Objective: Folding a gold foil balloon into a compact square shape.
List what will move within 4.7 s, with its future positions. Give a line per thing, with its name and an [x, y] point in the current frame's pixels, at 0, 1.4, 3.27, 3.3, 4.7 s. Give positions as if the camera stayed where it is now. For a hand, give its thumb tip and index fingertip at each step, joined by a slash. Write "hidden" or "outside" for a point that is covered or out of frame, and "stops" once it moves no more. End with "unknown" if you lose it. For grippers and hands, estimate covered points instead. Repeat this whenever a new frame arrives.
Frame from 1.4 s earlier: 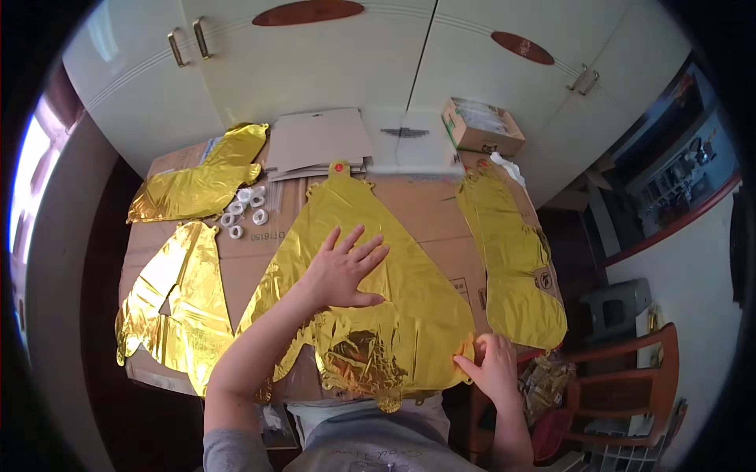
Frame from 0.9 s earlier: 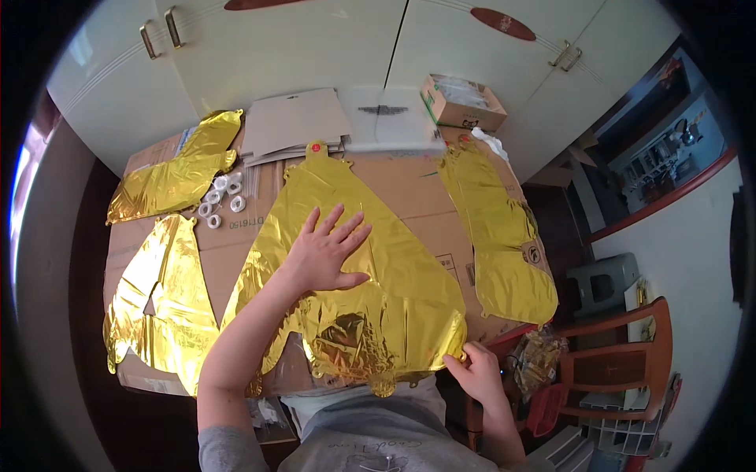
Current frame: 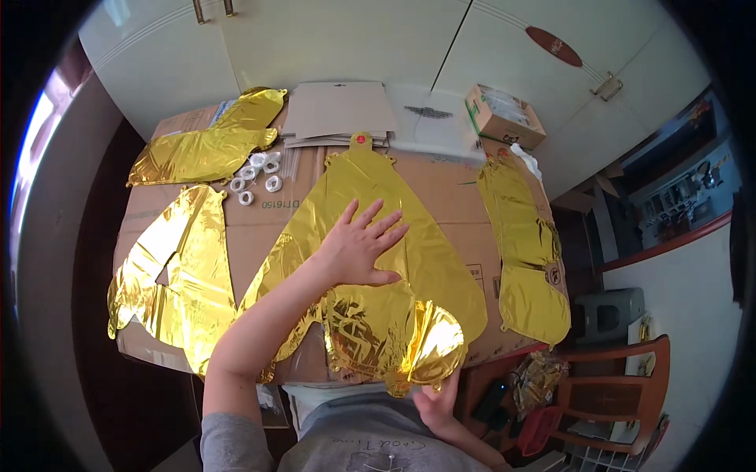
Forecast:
left hand: [396, 277]/[403, 223] [397, 288]/[402, 223] [390, 310]/[414, 253] [391, 313]/[416, 254] [386, 320]/[415, 255]
right hand: [410, 387]/[442, 346] [372, 375]/[351, 360] [392, 360]/[401, 305] [392, 361]/[401, 305] [443, 388]/[466, 371]

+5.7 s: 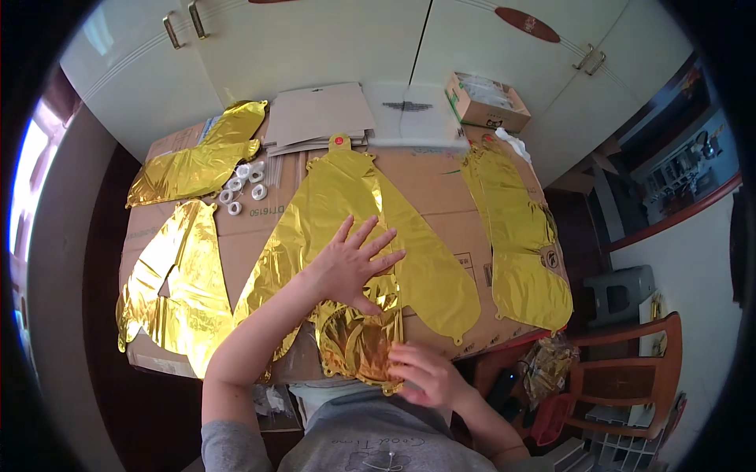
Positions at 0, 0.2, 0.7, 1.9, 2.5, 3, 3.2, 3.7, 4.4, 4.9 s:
right hand: [396, 384]/[393, 368] [401, 347]/[402, 320] [397, 348]/[398, 317] [405, 356]/[395, 312] [409, 369]/[403, 362] [408, 370]/[406, 358] [401, 301]/[399, 279] [398, 293]/[393, 270] [401, 284]/[388, 260] [397, 287]/[386, 268]

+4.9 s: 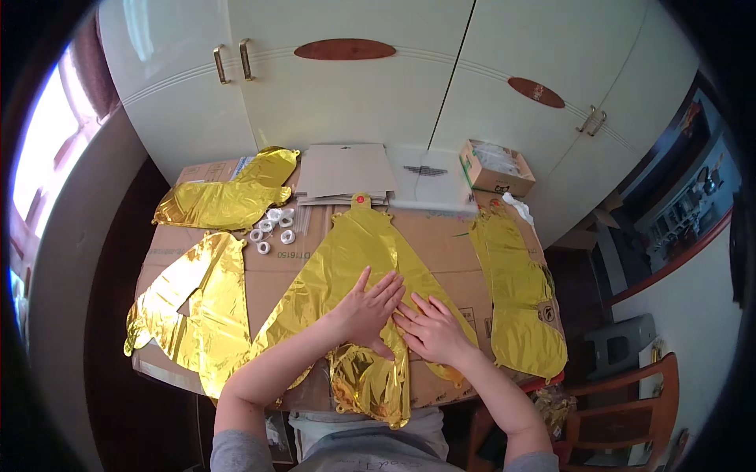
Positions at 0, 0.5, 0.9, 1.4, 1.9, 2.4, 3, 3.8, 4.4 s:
right hand: [405, 335]/[396, 317] [407, 335]/[406, 301] [410, 355]/[409, 320] [451, 356]/[467, 327] [460, 368]/[475, 335] [366, 385]/[366, 364] [364, 390]/[362, 371] [401, 399]/[404, 384] [411, 378]/[407, 360]

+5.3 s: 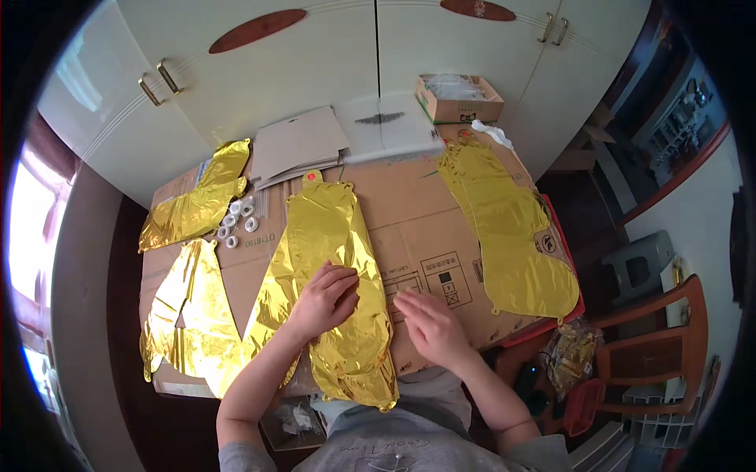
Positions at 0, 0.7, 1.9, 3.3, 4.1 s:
left hand: [354, 295]/[356, 277] [347, 291]/[352, 278] [334, 290]/[348, 276] stops
right hand: [408, 320]/[397, 300] [380, 299]/[373, 266] unknown

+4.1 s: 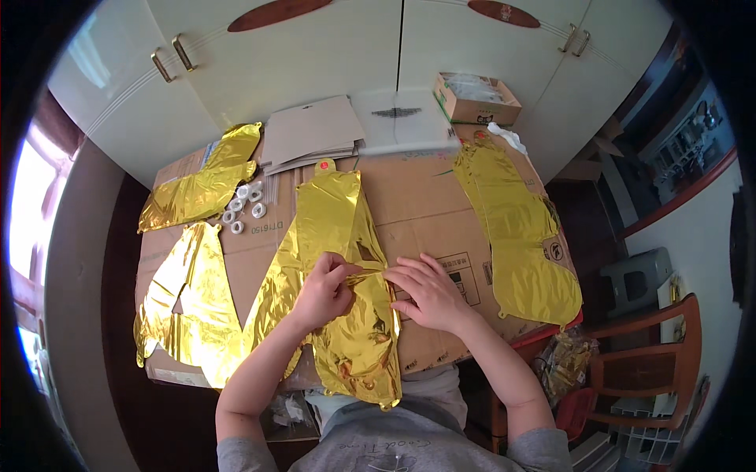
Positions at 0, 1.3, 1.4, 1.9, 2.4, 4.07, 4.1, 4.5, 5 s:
left hand: [342, 287]/[358, 269] [372, 290]/[384, 260] [374, 286]/[384, 256] [376, 292]/[382, 260] [378, 258]/[382, 227] [384, 264]/[374, 187] stops
right hand: [394, 304]/[387, 274] [398, 312]/[396, 308] [398, 311]/[396, 307] [398, 311]/[397, 308] [398, 311]/[395, 308] [395, 232]/[386, 224] [392, 226]/[383, 218] [402, 249]/[384, 248] [423, 289]/[398, 291]

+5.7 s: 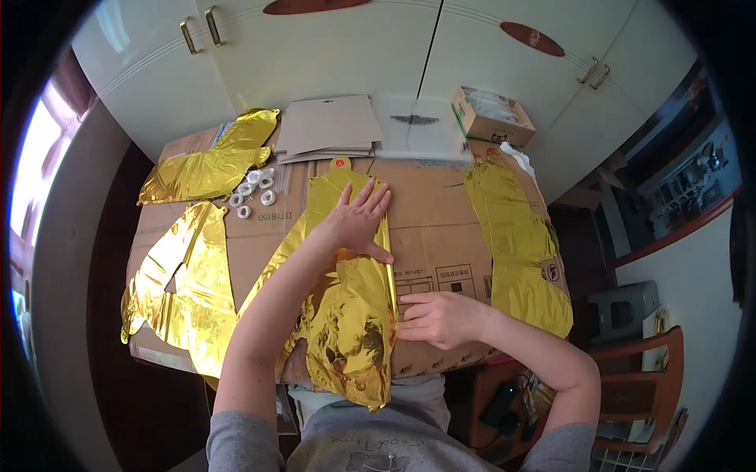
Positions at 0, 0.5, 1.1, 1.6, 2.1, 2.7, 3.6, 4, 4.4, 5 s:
crumpled white tissue: hidden hidden hidden hidden [512, 158] [496, 210] [512, 168] [506, 149] [522, 149] [522, 149]
left hand: [387, 267]/[385, 190] [391, 262]/[384, 189] [385, 207]/[379, 175] [379, 182]/[367, 143] [327, 203]/[307, 230] [460, 173]/[472, 183] [419, 259]/[426, 281] [298, 216]/[324, 263] [415, 261]/[414, 196] [340, 291]/[342, 222]
right hand: [424, 335]/[400, 335] [424, 341]/[406, 338] [425, 341]/[402, 337] [442, 282]/[424, 266] [519, 167]/[520, 163] [514, 199]/[514, 184] [517, 164]/[520, 158] [509, 150]/[512, 154] [428, 252]/[426, 179] [359, 271]/[334, 191]

